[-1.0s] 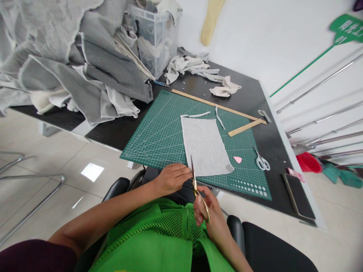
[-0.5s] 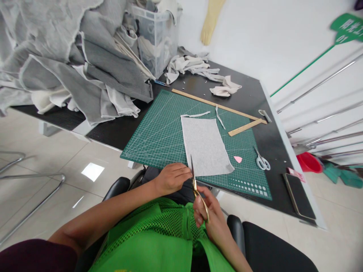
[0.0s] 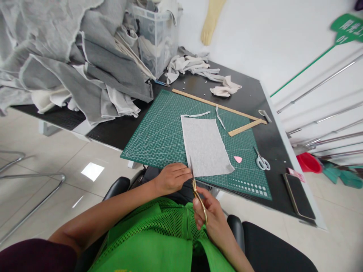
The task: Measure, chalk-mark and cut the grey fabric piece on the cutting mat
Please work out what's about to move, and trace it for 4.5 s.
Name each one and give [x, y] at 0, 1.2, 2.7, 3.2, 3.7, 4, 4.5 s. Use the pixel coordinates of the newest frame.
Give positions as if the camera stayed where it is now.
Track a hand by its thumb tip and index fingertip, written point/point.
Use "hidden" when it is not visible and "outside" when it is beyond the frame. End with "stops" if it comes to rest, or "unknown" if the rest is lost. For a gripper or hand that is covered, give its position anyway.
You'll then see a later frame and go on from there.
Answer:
gold-handled tailor scissors: [195, 189] [196, 186] [196, 196] [196, 196] [193, 191] stops
rectangular grey fabric piece: [205, 147] [205, 147] [204, 153] stops
right hand: [194, 198]/[192, 191] [197, 191]/[193, 186] [196, 206]/[191, 198] [195, 206]/[192, 199] [192, 199]/[192, 194] stops

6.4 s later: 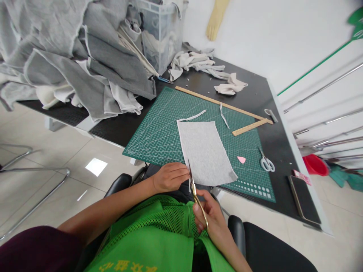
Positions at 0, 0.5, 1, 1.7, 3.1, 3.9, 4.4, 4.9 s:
gold-handled tailor scissors: [195, 195] [195, 195] [195, 195] [193, 189] [195, 192] [191, 188] stops
right hand: [193, 202]/[192, 195] [193, 204]/[191, 195] [191, 204]/[191, 195] [191, 195]/[190, 189] [193, 206]/[190, 195] [191, 196]/[188, 186] [192, 198]/[189, 190] [191, 198]/[189, 191]

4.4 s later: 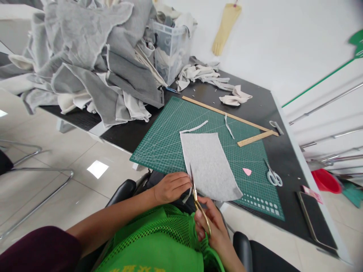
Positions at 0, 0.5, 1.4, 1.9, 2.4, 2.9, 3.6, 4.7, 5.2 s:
gold-handled tailor scissors: [196, 200] [196, 200] [195, 199] [195, 200] [195, 200] [194, 195] stops
right hand: [197, 209]/[194, 201] [196, 209]/[193, 202] [196, 208]/[194, 203] [197, 208]/[194, 202] [196, 208]/[193, 201] [195, 203]/[192, 196] [195, 205]/[192, 198] [194, 199]/[192, 195] [193, 202]/[192, 196]

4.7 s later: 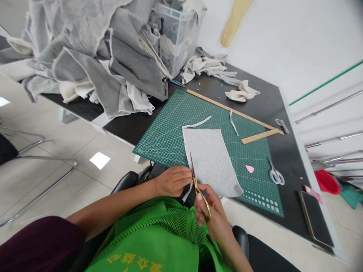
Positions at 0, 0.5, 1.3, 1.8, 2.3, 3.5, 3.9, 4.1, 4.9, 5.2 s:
left hand: [188, 183]/[195, 183] [189, 184]/[194, 184] [187, 178]/[191, 178] stops

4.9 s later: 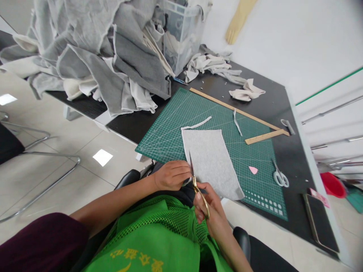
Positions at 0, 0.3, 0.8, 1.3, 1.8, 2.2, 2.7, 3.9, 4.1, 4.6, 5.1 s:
gold-handled tailor scissors: [195, 186] [195, 187] [195, 184] [195, 184] [195, 184] [195, 184] [195, 184] [194, 184] [194, 184] [196, 188] [225, 194]
right hand: [197, 192]/[194, 188] [194, 194]/[194, 188] [196, 190]/[194, 187] [195, 189]/[194, 186] [196, 189]/[194, 187] [196, 190]/[194, 187] [197, 190]/[194, 187] [192, 193]/[192, 187] [193, 191]/[192, 186] [199, 192]/[193, 188] [240, 205]/[223, 197]

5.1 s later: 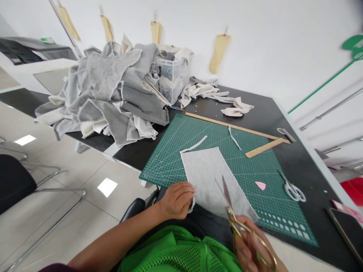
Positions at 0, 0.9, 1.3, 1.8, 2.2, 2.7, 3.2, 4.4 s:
gold-handled tailor scissors: [232, 216] [244, 224] [225, 232] [213, 229] [212, 231] [204, 216] [202, 211] [202, 212]
rectangular grey fabric piece: [213, 181] [228, 187] [226, 189] [225, 190] [223, 189] [222, 190] stops
left hand: [189, 199]/[196, 198] [203, 201]/[207, 185] [197, 200]/[200, 201] [192, 192]/[199, 195] [191, 192]/[196, 194] [195, 199]/[196, 201] [190, 209]/[200, 198] [191, 198]/[198, 195]
right hand: [248, 228]/[231, 220] [261, 238]/[242, 225] [238, 250]/[222, 234] [225, 248]/[210, 231] [225, 256]/[209, 239] [209, 232]/[202, 215] [206, 222]/[199, 210] [205, 224]/[198, 213]

